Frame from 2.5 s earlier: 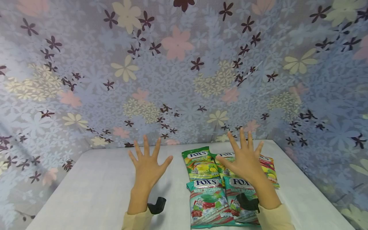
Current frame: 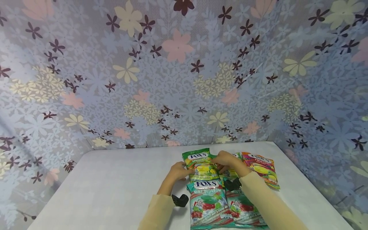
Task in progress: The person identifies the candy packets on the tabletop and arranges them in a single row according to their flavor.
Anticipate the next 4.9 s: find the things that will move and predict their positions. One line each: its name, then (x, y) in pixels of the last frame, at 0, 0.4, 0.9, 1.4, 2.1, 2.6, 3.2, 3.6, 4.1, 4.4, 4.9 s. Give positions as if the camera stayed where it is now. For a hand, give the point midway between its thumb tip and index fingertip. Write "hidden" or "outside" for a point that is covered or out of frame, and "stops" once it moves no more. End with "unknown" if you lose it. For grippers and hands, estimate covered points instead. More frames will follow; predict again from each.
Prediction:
green Fox's Spring Tea candy packet: (201, 165) (201, 165) (200, 165) (198, 161) (196, 159) (195, 166) (196, 168) (196, 170) (196, 170) (196, 172) (189, 174)
left hand: (195, 167) (194, 167) (194, 165) (191, 159) (188, 156) (186, 162) (186, 164) (188, 168) (187, 170) (188, 172) (181, 173)
right hand: (217, 162) (216, 162) (216, 163) (213, 158) (212, 156) (213, 162) (214, 166) (215, 167) (215, 166) (214, 168) (206, 171)

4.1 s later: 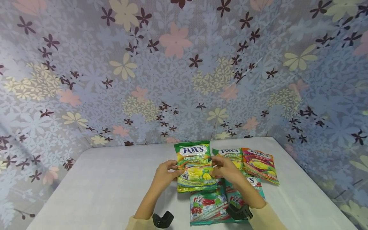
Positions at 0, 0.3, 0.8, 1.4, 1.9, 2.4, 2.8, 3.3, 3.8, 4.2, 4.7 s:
green Fox's Spring Tea candy packet: (195, 167) (195, 168) (188, 170) (157, 169) (143, 168) (136, 168) (132, 170) stops
left hand: (187, 167) (187, 168) (180, 169) (149, 169) (133, 167) (126, 167) (121, 170) (120, 173) (120, 174) (118, 174) (123, 164)
right hand: (214, 163) (214, 165) (206, 167) (174, 170) (159, 169) (154, 171) (149, 173) (149, 173) (149, 173) (151, 172) (157, 168)

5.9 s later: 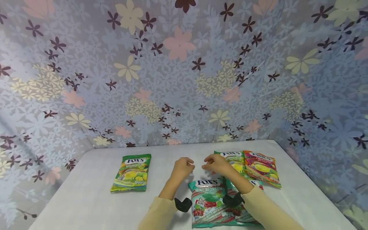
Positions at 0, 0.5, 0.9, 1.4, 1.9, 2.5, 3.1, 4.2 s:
green Fox's Spring Tea candy packet: (233, 164) (233, 164) (233, 164) (233, 164) (232, 164) (231, 162) (225, 152) (213, 163)
left hand: (198, 164) (217, 166) (222, 168) (224, 169) (224, 169) (222, 168) (215, 154) (203, 164)
right hand: (207, 163) (225, 161) (236, 161) (244, 161) (249, 169) (249, 162) (244, 153) (231, 161)

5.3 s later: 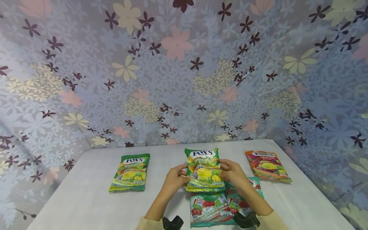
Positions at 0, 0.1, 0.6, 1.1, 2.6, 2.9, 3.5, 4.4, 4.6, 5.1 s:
green Fox's Spring Tea candy packet: (204, 170) (204, 170) (203, 170) (200, 173) (158, 170) stops
left hand: (194, 171) (194, 170) (193, 171) (191, 173) (148, 171) (146, 171) (147, 171) (147, 171) (147, 171) (173, 172)
right hand: (223, 165) (223, 164) (222, 165) (219, 168) (175, 167) (175, 167) (174, 166) (176, 165) (179, 167) (195, 174)

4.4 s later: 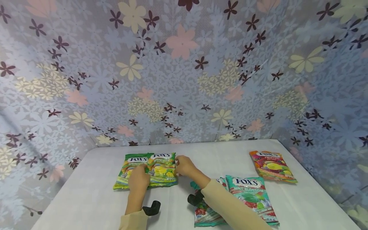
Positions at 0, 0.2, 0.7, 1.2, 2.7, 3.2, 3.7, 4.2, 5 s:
teal Fox's Mint Blossom candy packet: (208, 207) (208, 207) (208, 207) (208, 207) (211, 202) (210, 197) (209, 193) stops
left hand: (151, 170) (151, 170) (177, 171) (196, 188) (202, 196) (200, 190) (198, 184) stops
right hand: (180, 165) (183, 166) (199, 173) (218, 183) (227, 189) (226, 184) (226, 180) stops

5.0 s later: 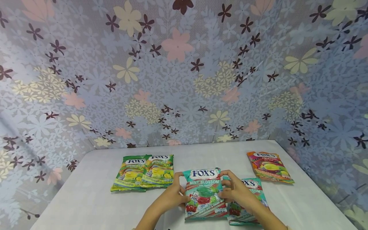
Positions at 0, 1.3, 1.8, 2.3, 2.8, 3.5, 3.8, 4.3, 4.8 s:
teal Fox's Mint Blossom candy packet: (204, 194) (190, 171) (187, 167) stops
left hand: (193, 185) (180, 164) (177, 159) (176, 160) (175, 163) (178, 166) (178, 166) (181, 161) (210, 178)
right hand: (221, 181) (206, 162) (202, 159) (201, 159) (200, 161) (200, 161) (201, 162) (203, 163) (217, 169)

